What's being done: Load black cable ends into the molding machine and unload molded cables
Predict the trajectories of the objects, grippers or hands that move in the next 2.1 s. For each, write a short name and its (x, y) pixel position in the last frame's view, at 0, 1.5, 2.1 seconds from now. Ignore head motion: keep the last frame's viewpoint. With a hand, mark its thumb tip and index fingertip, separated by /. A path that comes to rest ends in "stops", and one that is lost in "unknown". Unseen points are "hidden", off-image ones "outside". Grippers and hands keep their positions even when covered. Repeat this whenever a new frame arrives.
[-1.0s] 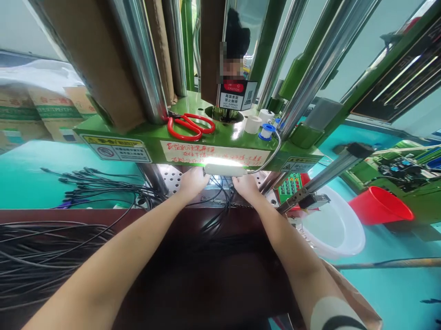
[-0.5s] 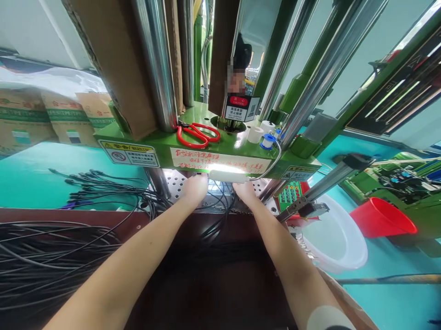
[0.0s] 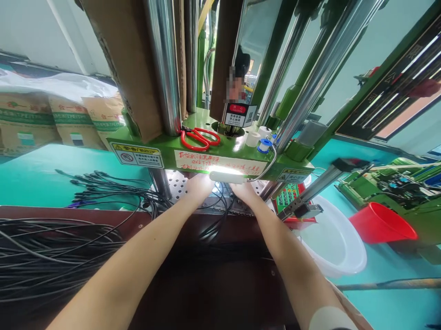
left hand: (211, 178)/(209, 181) (219, 180)/(218, 182) (221, 183)/(218, 182)

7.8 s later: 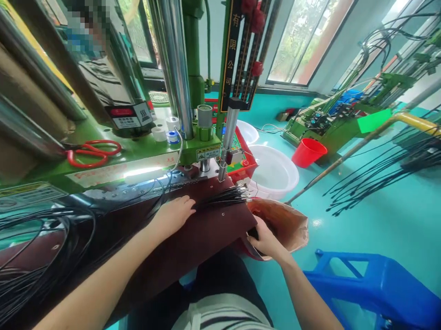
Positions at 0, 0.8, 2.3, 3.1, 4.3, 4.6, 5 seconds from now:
metal cable fixture bar: hidden hidden hidden (205, 194) (194, 200) (199, 199) (198, 201)
bunch of black cables with white tips: (196, 202) (187, 194) (185, 231) (199, 237) (194, 250) (188, 258) (194, 258)
left hand: (192, 208)/(192, 208) (178, 207)/(179, 202) (194, 211)/(192, 218) (210, 220)/(209, 227) (208, 219)/(203, 227) (186, 212)/(193, 216) (202, 217)/(202, 225)
right hand: (252, 235)/(246, 214) (217, 197)/(210, 180) (200, 184)/(192, 178) (220, 209)/(211, 202) (212, 215)/(206, 206) stops

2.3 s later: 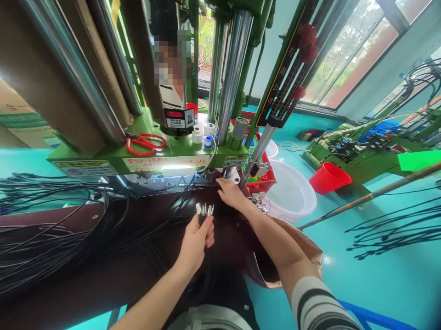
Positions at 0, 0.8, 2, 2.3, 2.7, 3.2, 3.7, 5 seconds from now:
metal cable fixture bar: hidden (225, 201) (214, 204) (219, 205) (218, 206) (214, 206) (209, 210) (208, 213)
bunch of black cables with white tips: (203, 234) (214, 243) (207, 255) (201, 261) (206, 263) (199, 267) (198, 271) (198, 273)
left hand: (215, 216)/(211, 222) (228, 228)/(224, 236) (225, 227)/(218, 234) (207, 215)/(211, 220) (220, 223)/(217, 231) (203, 217)/(207, 220) (210, 222)/(205, 232) (201, 218)/(199, 231)
right hand: (220, 190)/(214, 182) (238, 219)/(228, 210) (230, 224)/(223, 213) (233, 222)/(226, 213) (232, 223)/(225, 213) (230, 224)/(223, 214) (228, 228)/(220, 219) (227, 229)/(219, 220)

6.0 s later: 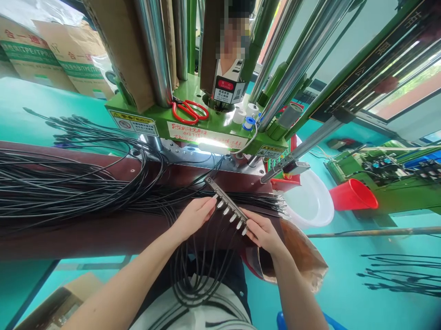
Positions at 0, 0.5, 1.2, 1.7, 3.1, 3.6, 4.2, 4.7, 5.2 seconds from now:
metal cable fixture bar: (227, 200) (225, 202) (245, 214) (247, 196) stops
bunch of black cables: (198, 181) (198, 181) (198, 181) (198, 181) (211, 177) stops
bunch of black cables with white tips: (209, 251) (208, 253) (219, 260) (226, 233) (229, 220) (231, 223) (230, 226) stops
left hand: (218, 199)/(210, 214) (217, 199)/(207, 215) (212, 251)/(209, 258) (222, 201)/(223, 205) (223, 152)/(225, 154) unknown
right hand: (247, 220)/(237, 210) (244, 223)/(235, 210) (268, 253)/(257, 233) (266, 215)/(256, 205) (264, 201)/(260, 208) stops

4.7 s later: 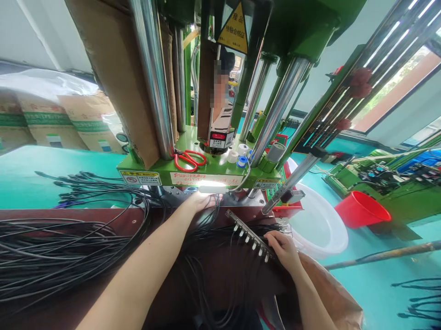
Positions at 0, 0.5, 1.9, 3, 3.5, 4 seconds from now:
bunch of black cables: (211, 214) (211, 212) (213, 206) (214, 201) (215, 202) (218, 207)
bunch of black cables with white tips: (238, 270) (238, 272) (235, 259) stops
left hand: (218, 191)/(222, 187) (222, 190)/(220, 190) (223, 189)/(220, 189) (222, 187)/(220, 189) (220, 179)/(220, 183) (221, 182)/(224, 183)
right hand: (269, 234)/(265, 241) (269, 234)/(265, 240) (209, 177)/(208, 179) (239, 195)/(236, 191) unknown

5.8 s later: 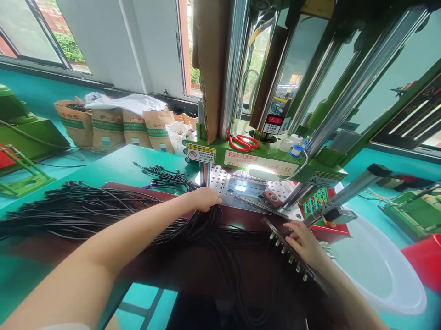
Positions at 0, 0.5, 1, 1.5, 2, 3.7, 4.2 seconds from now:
metal cable fixture bar: (288, 246) (285, 246) (287, 249) (285, 249) (271, 215) hidden hidden
bunch of black cables with white tips: (270, 280) (268, 282) (271, 286) (267, 283) (270, 256) (257, 211) (256, 210)
left hand: (209, 207)/(216, 207) (175, 186)/(179, 188) (195, 225)/(181, 220) (202, 237)/(199, 220) (280, 280)/(274, 264) (254, 189)/(254, 189) (243, 185)/(238, 181)
right hand: (288, 236)/(282, 227) (307, 266)/(298, 258) (313, 278)/(301, 262) (316, 281)/(301, 264) (301, 231)/(291, 223) unknown

